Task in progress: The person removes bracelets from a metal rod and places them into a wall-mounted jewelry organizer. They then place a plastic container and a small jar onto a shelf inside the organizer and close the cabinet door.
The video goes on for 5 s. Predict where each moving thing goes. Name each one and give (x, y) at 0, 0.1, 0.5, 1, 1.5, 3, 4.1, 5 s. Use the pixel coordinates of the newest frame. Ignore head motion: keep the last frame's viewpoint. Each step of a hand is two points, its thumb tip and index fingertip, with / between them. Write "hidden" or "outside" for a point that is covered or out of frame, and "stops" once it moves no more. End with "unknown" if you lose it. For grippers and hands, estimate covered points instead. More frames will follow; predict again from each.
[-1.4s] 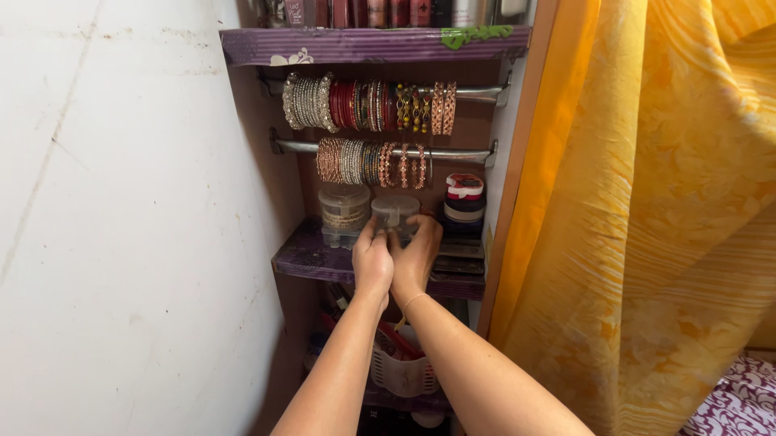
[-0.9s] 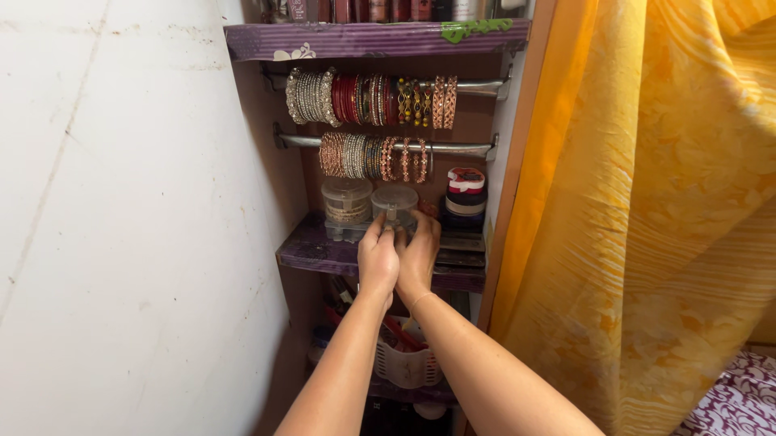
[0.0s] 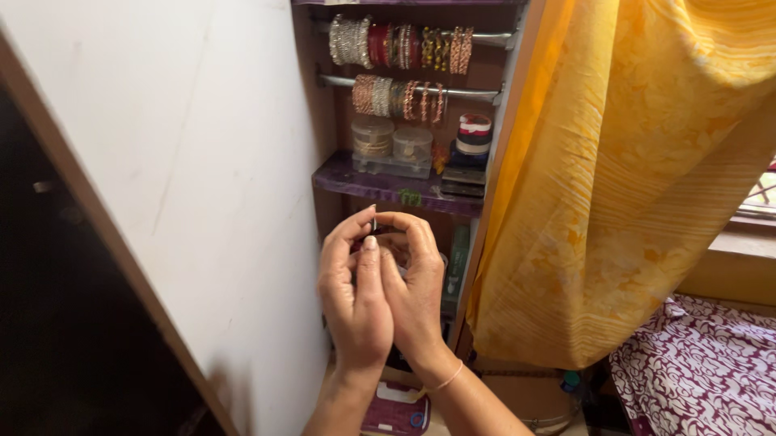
cabinet door, brown with white inner face: (194, 194) (194, 194) (194, 194) (194, 194) (238, 242) (396, 166) (401, 202) (386, 281)
left hand: (365, 245)/(372, 216) (349, 253)/(356, 224) (321, 329)/(314, 297) (171, 337)/(148, 302) (201, 281)/(221, 257) (470, 222)/(471, 217) (464, 224)/(467, 212) (385, 379)/(375, 312)
right hand: (375, 243)/(375, 221) (363, 256)/(363, 230) (345, 334)/(348, 293) (319, 355)/(325, 321) (262, 356)/(263, 329) (467, 243)/(481, 209) (480, 258)/(480, 225) (410, 383)/(418, 321)

